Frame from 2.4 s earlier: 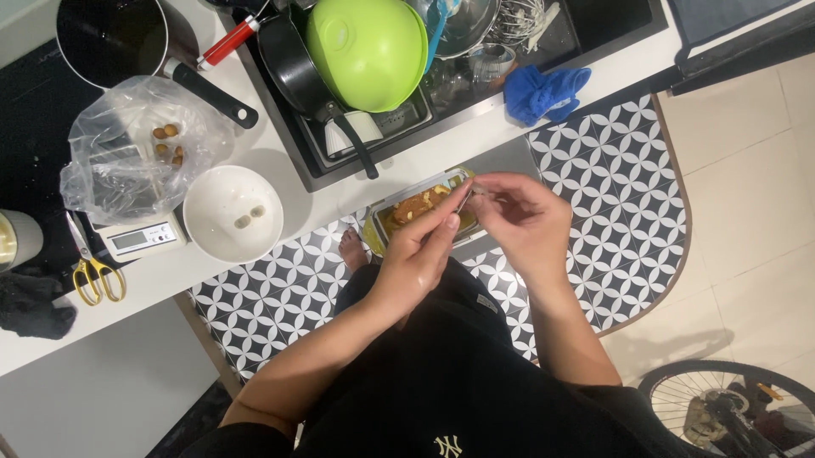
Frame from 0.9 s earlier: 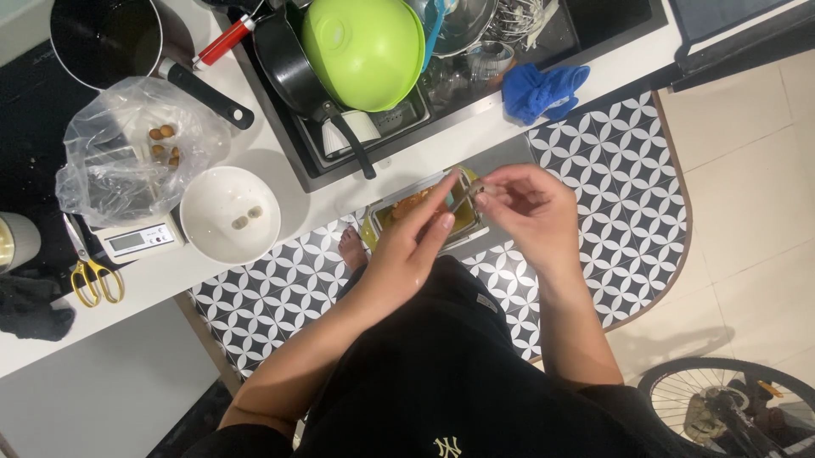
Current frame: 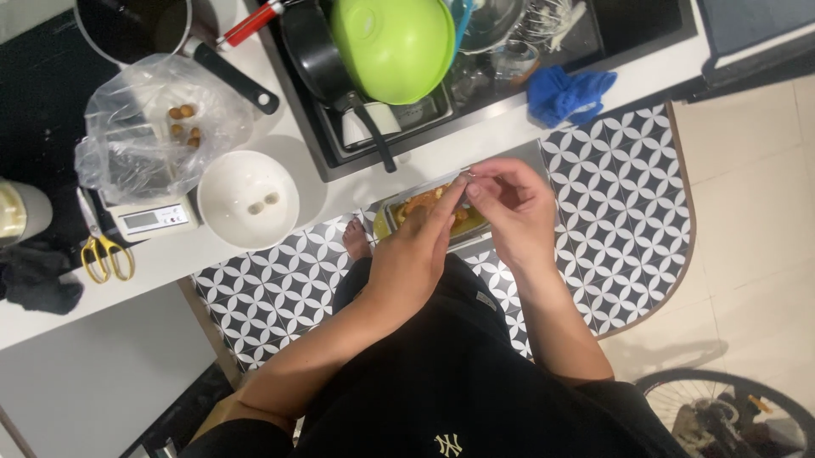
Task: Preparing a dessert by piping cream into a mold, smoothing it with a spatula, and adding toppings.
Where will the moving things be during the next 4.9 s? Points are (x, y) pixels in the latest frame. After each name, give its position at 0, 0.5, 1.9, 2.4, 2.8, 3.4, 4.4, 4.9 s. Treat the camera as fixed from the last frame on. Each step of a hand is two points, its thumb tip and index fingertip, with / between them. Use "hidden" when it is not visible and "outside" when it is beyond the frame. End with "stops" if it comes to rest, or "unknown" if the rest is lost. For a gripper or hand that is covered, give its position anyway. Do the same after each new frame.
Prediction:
small metal blade: (344, 214) (276, 219) (379, 231) (454, 232) (459, 234) (469, 234) stops
peeled longan fruit: (469, 177) (286, 203) (248, 198) stops
peeled longan fruit: (271, 198) (271, 198) (407, 214) (472, 220) (477, 216) (486, 223) (485, 218) (489, 215)
left hand: (450, 228)/(459, 180) (280, 237)/(266, 197) (374, 253)/(389, 207) (447, 259)/(462, 217) (450, 253)/(465, 206) (460, 259)/(474, 220) (460, 253)/(478, 209) (463, 257)/(479, 209)
right hand: (471, 191)/(477, 174) (295, 190)/(291, 184) (411, 227)/(412, 198) (469, 230)/(475, 212) (481, 230)/(491, 209) (482, 233)/(488, 215) (481, 225)/(492, 210) (492, 227)/(498, 207)

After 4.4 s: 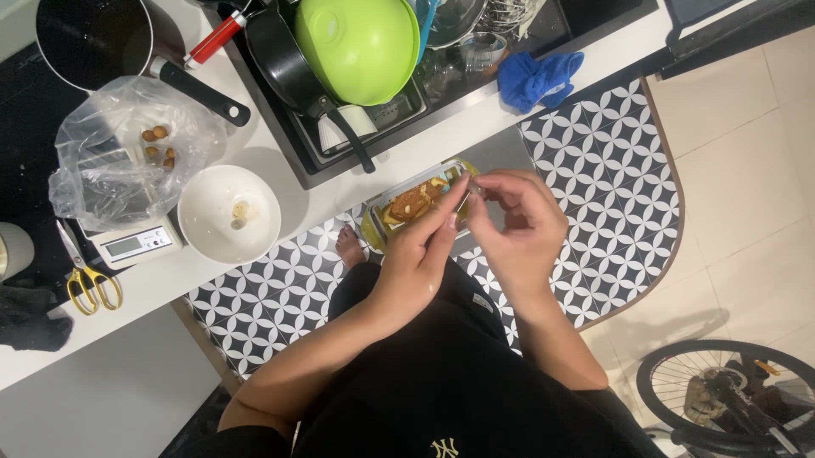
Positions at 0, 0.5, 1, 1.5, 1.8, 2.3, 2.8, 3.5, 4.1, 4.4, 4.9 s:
small metal blade: (461, 201) (465, 204) (462, 200) (465, 202) (463, 196) (467, 202) (458, 209) (456, 199) (373, 244) (343, 261) (304, 283)
peeled longan fruit: (475, 188) (479, 186) (480, 183) (479, 186) (482, 181) (483, 186) (470, 183) (466, 187) (428, 217) (375, 214) (249, 208)
left hand: (456, 226)/(467, 180) (459, 228)/(468, 179) (455, 220)/(462, 174) (461, 226)/(470, 183) (449, 226)/(456, 187) (459, 225)/(468, 180) (449, 230)/(447, 188) (454, 216)/(457, 174) (420, 225)/(424, 222) (412, 226)/(416, 231) (300, 293)/(304, 288)
right hand: (472, 196)/(481, 179) (483, 198)/(486, 176) (482, 191)/(491, 172) (476, 193)/(479, 174) (480, 186)/(484, 171) (481, 198)/(480, 174) (477, 191)/(482, 170) (468, 196)/(471, 178) (429, 218)/(427, 215) (430, 207)/(430, 211) (250, 220)/(238, 214)

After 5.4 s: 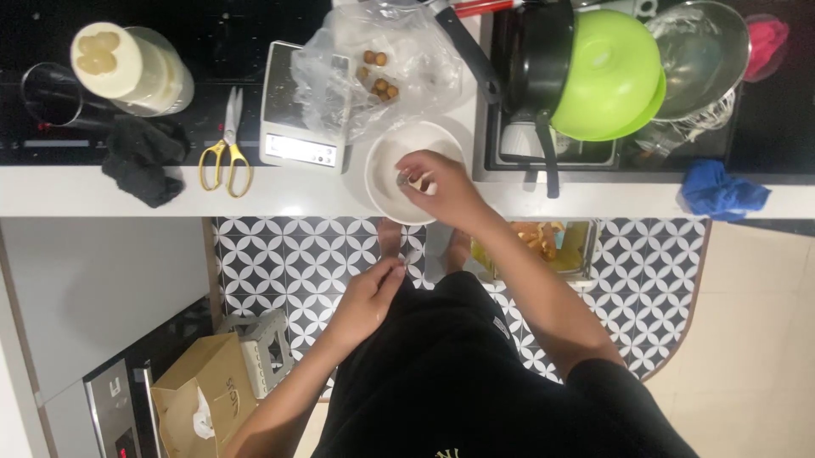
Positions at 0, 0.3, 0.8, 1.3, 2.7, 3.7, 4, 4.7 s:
small metal blade: (407, 260) (484, 242) (619, 294) (636, 304) (639, 294) (711, 307) (687, 299) (690, 299)
peeled longan fruit: (404, 179) (513, 228) (630, 288) (655, 293) (660, 296) (686, 289) (676, 288) (678, 285)
left hand: (400, 270)/(403, 264) (482, 263)/(490, 227) (613, 314)/(633, 279) (629, 323)/(649, 289) (630, 318)/(634, 284) (699, 326)/(725, 291) (679, 315)/(693, 278) (679, 316)/(701, 279)
right hand: (407, 193)/(401, 177) (523, 232)/(524, 216) (638, 295)/(649, 271) (659, 308)/(676, 280) (667, 296)/(681, 281) (682, 297)/(700, 282) (685, 294)/(696, 279) (679, 290)/(691, 276)

